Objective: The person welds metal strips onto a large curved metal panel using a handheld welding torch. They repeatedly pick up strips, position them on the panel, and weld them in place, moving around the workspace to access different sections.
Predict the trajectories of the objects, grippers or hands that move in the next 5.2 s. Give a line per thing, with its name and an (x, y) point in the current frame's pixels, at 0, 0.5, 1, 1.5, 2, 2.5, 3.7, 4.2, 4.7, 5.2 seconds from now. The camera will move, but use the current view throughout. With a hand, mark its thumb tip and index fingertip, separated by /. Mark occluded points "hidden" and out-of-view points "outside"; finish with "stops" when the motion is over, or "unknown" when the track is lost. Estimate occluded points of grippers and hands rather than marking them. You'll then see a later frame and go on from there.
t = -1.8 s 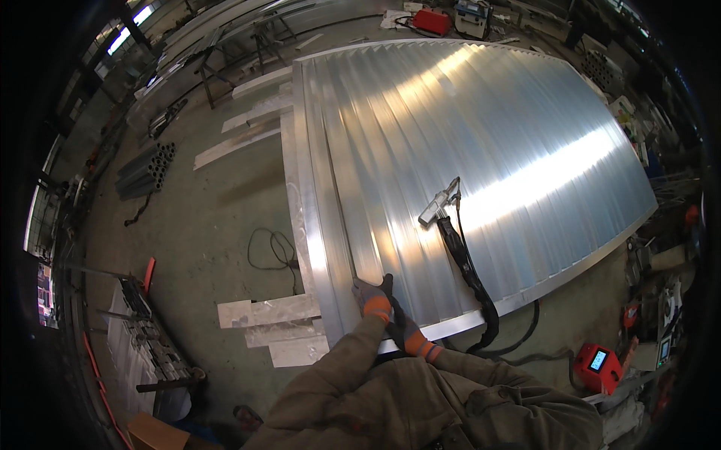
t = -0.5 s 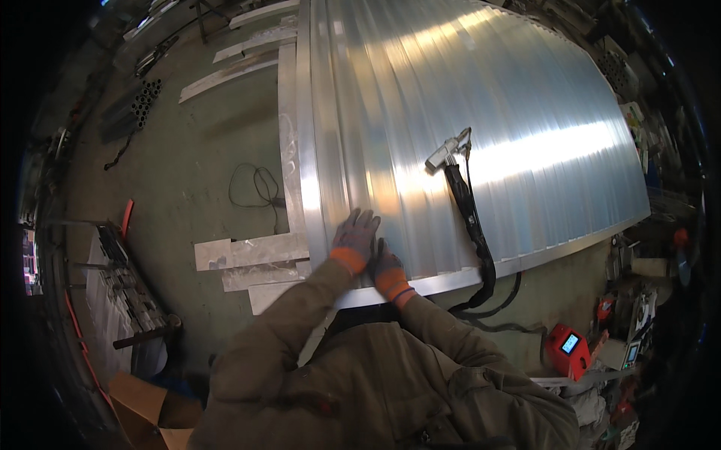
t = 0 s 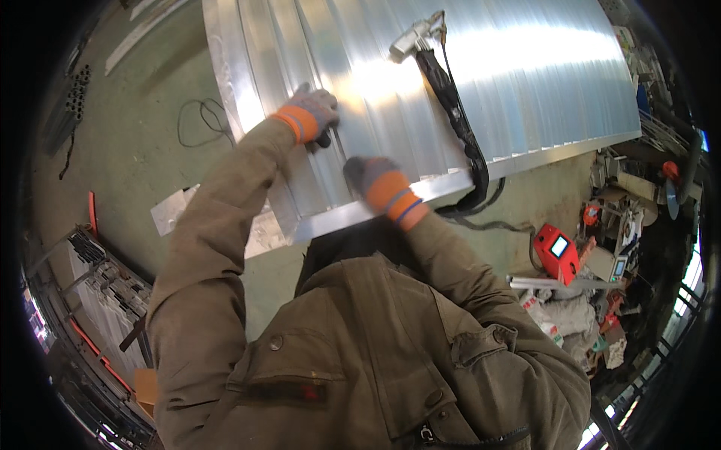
silver welding torch with black cable: (421, 47) (423, 54) (425, 54) (427, 55) (427, 50) (485, 32) (359, 146) hidden hidden hidden
long aluminium strip: (314, 73) (330, 95) (322, 151) stops
left hand: (320, 142)/(332, 123) (320, 136)/(327, 123) (323, 139)/(327, 129) (321, 143)/(329, 127) (320, 140)/(333, 125) (329, 143)/(338, 123) (329, 138)/(345, 111) unknown
right hand: (352, 174)/(356, 163) (446, 92)/(454, 76) (433, 83)/(443, 61) (424, 81)/(434, 55) (424, 76)/(435, 53) (471, 59)/(478, 65) (370, 163)/(357, 164) unknown

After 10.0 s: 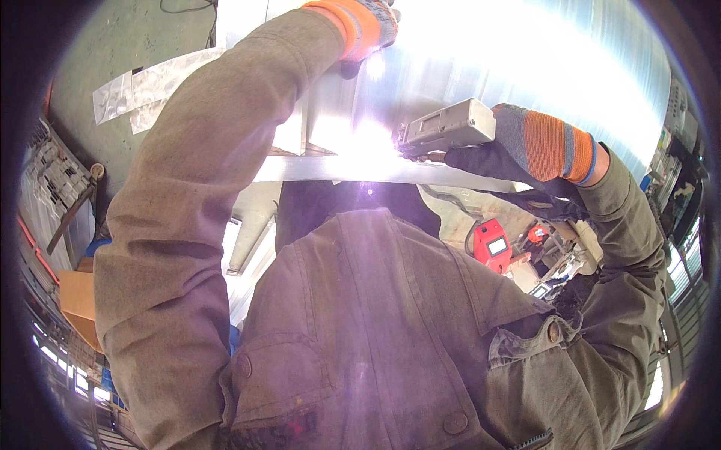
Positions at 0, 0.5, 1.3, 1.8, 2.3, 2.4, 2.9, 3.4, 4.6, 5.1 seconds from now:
silver welding torch with black cable: (448, 129) (457, 131) (592, 192) (572, 279) (584, 203) (623, 319) hidden hidden hidden hidden
left hand: (341, 69)/(368, 44) (340, 66)/(370, 44) (348, 66)/(373, 40) (427, 228)/(454, 199) (485, 232)/(487, 210) (543, 283)/(540, 276) (669, 347)/(660, 322) (458, 36)/(579, 186) unknown
right hand: (460, 164)/(440, 145) (464, 167)/(444, 149) (577, 211)/(566, 197) (547, 266)/(565, 244) (530, 225)/(545, 219) (488, 214)/(489, 215) (438, 202)/(436, 205) (567, 320)/(566, 315) (618, 155)/(619, 107) (600, 127)/(610, 83)

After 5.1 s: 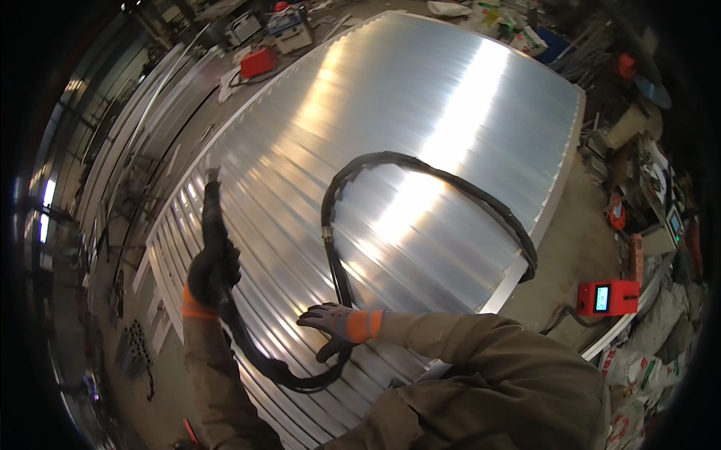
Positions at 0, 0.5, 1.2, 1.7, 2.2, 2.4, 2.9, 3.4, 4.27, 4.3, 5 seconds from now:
silver welding torch with black cable: (213, 191) (228, 198) (234, 196) (232, 177) (240, 174) stops
left hand: (215, 241)/(229, 242) (245, 226)/(243, 239) (239, 217)/(239, 225) (239, 187)/(235, 194) (322, 281)/(300, 260) (382, 340)/(364, 319) (419, 366)/(409, 334) (400, 352)/(390, 328) (500, 217)/(475, 201) (502, 213)/(479, 196) (502, 176)/(483, 173)
right hand: (319, 360)/(297, 324) (281, 344)/(274, 314) (414, 311)/(415, 288) (450, 294)/(459, 272) (445, 287)/(453, 270) (443, 281)/(452, 264) (484, 362)/(491, 354) (492, 409)/(494, 408) (558, 339)/(557, 341) (555, 342)/(555, 343) (591, 261)/(589, 260)

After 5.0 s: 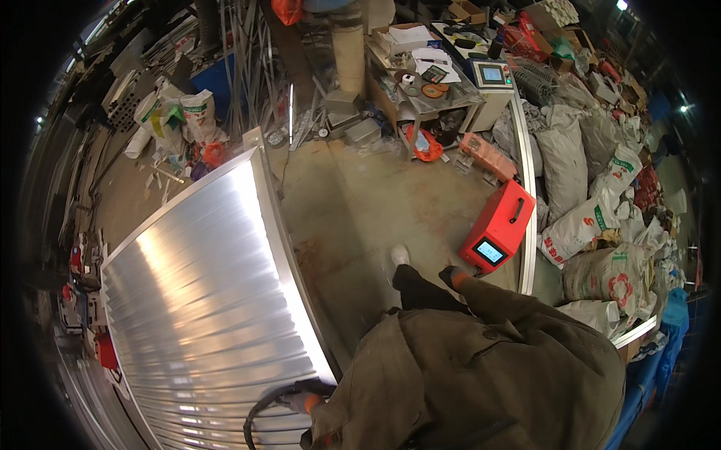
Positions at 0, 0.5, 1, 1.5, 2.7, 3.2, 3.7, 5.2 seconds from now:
left hand: (295, 380)/(285, 392) (276, 320)/(256, 332) (258, 182)/(239, 183) (303, 87)/(313, 96) (290, 93)/(292, 102) (222, 173)/(211, 183) (230, 175)/(224, 182) (131, 177)/(132, 182)
right hand: (443, 280)/(441, 277) (422, 215)/(427, 218) (394, 182)/(397, 182) (302, 94)/(303, 89) (317, 94)/(315, 89) (400, 138)/(402, 139) (333, 105)/(335, 107) (121, 199)/(121, 199)

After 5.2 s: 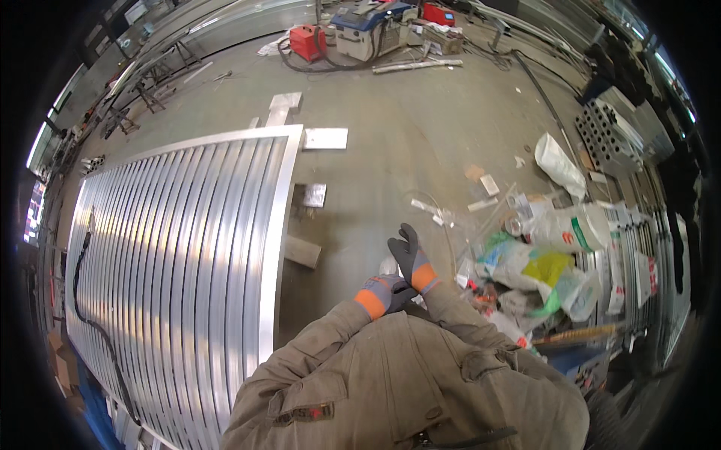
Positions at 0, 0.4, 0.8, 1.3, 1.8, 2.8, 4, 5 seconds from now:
silver welding torch with black cable: (88, 231) (88, 231) (88, 231) (88, 231) (88, 231) (88, 231) (98, 239) (93, 190)
left hand: (415, 297)/(412, 284) (430, 164)/(426, 166) (424, 90)/(422, 96) (325, 83)/(314, 89) (297, 117)/(283, 132) (206, 131)/(199, 142) (157, 161)/(156, 176) (151, 165)/(149, 181)
right hand: (391, 243)/(404, 225) (408, 126)/(412, 120) (409, 62)/(407, 63) (401, 95)/(408, 99) (346, 74)/(350, 76) (188, 116)/(190, 115) (101, 241)/(100, 247) (97, 195)/(95, 203)

